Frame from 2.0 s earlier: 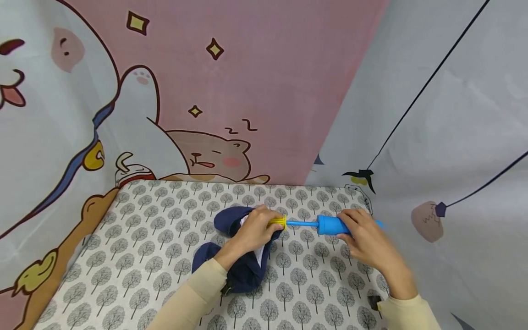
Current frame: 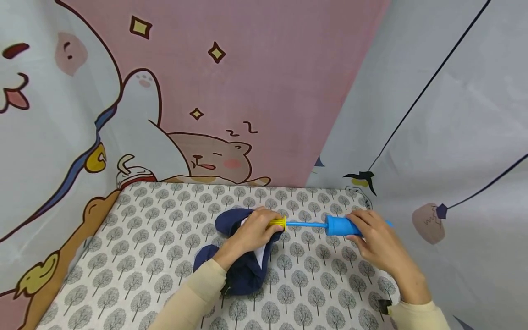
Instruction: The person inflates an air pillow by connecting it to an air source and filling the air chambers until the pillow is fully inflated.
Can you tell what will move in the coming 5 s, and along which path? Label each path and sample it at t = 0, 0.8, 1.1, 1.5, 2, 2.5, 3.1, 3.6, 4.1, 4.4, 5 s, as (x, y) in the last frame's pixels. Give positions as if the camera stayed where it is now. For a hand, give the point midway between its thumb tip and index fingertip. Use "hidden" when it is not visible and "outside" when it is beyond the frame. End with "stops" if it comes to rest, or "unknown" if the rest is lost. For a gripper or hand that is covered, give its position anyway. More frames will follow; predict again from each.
blue hand pump with yellow nozzle: (337, 226) (312, 223) (306, 224) (308, 225) (331, 225) (337, 225) (318, 225) (303, 226) (302, 227) (310, 227) (338, 227)
right hand: (352, 227) (324, 223) (316, 225) (320, 225) (347, 226) (354, 226) (329, 225) (315, 227) (314, 227) (323, 228) (355, 228)

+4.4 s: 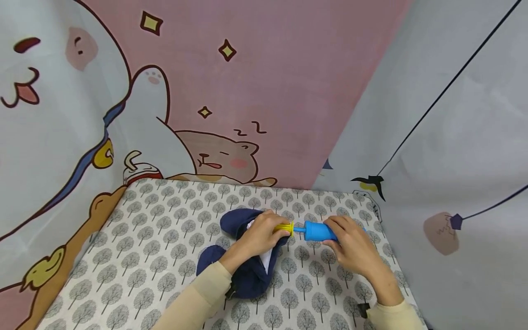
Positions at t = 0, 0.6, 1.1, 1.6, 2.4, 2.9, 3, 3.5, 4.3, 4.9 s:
blue hand pump with yellow nozzle: (317, 231) (346, 233) (343, 231) (324, 229) (309, 230) (335, 235) (341, 235) (345, 232) (317, 226) (312, 226)
right hand: (330, 232) (364, 234) (359, 233) (336, 230) (323, 231) (353, 238) (359, 239) (363, 236) (328, 227) (324, 228)

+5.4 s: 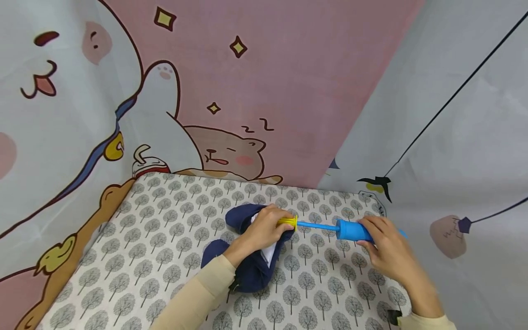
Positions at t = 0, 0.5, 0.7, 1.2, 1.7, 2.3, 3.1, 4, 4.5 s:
blue hand pump with yellow nozzle: (346, 230) (350, 233) (344, 232) (328, 229) (317, 227) (339, 234) (339, 229) (315, 225) (339, 231)
right hand: (364, 232) (369, 235) (360, 233) (339, 231) (328, 230) (355, 237) (352, 231) (325, 227) (353, 233)

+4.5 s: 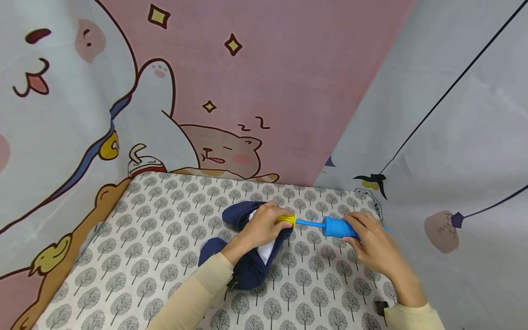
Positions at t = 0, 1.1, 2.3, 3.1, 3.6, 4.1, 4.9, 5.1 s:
blue hand pump with yellow nozzle: (335, 227) (329, 225) (338, 229) (338, 226) (320, 223) (318, 226) (353, 230) (349, 229)
right hand: (349, 230) (341, 226) (354, 232) (352, 227) (330, 224) (328, 227) (370, 232) (366, 231)

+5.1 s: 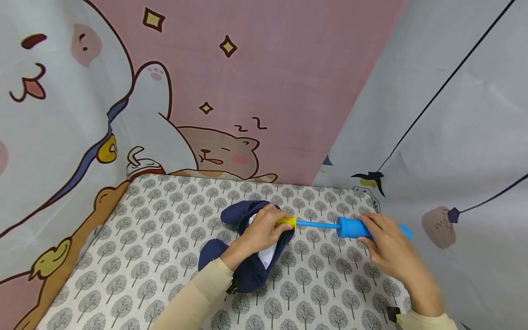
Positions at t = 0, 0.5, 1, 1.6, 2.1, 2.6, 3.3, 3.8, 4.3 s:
blue hand pump with yellow nozzle: (347, 227) (327, 224) (312, 223) (333, 227) (355, 227) (339, 225) (314, 223) (325, 227) (348, 228)
right hand: (364, 229) (337, 226) (321, 224) (342, 228) (368, 227) (351, 226) (324, 225) (337, 228) (363, 230)

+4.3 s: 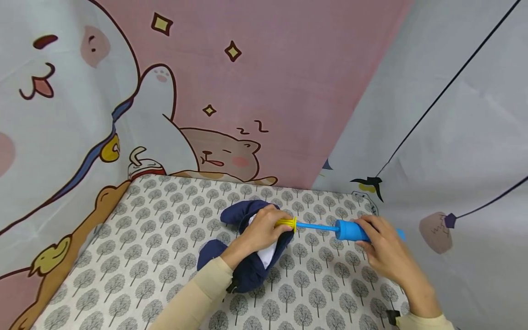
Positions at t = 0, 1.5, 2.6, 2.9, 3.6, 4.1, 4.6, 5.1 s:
blue hand pump with yellow nozzle: (346, 230) (313, 227) (351, 232) (340, 230) (316, 228) (330, 230) (351, 232) (350, 233)
left hand: (299, 224) (302, 227) (303, 228) (304, 228) (304, 228) (304, 227) (303, 226) (310, 229)
right hand: (362, 233) (322, 230) (365, 233) (353, 231) (325, 230) (340, 229) (366, 231) (361, 231)

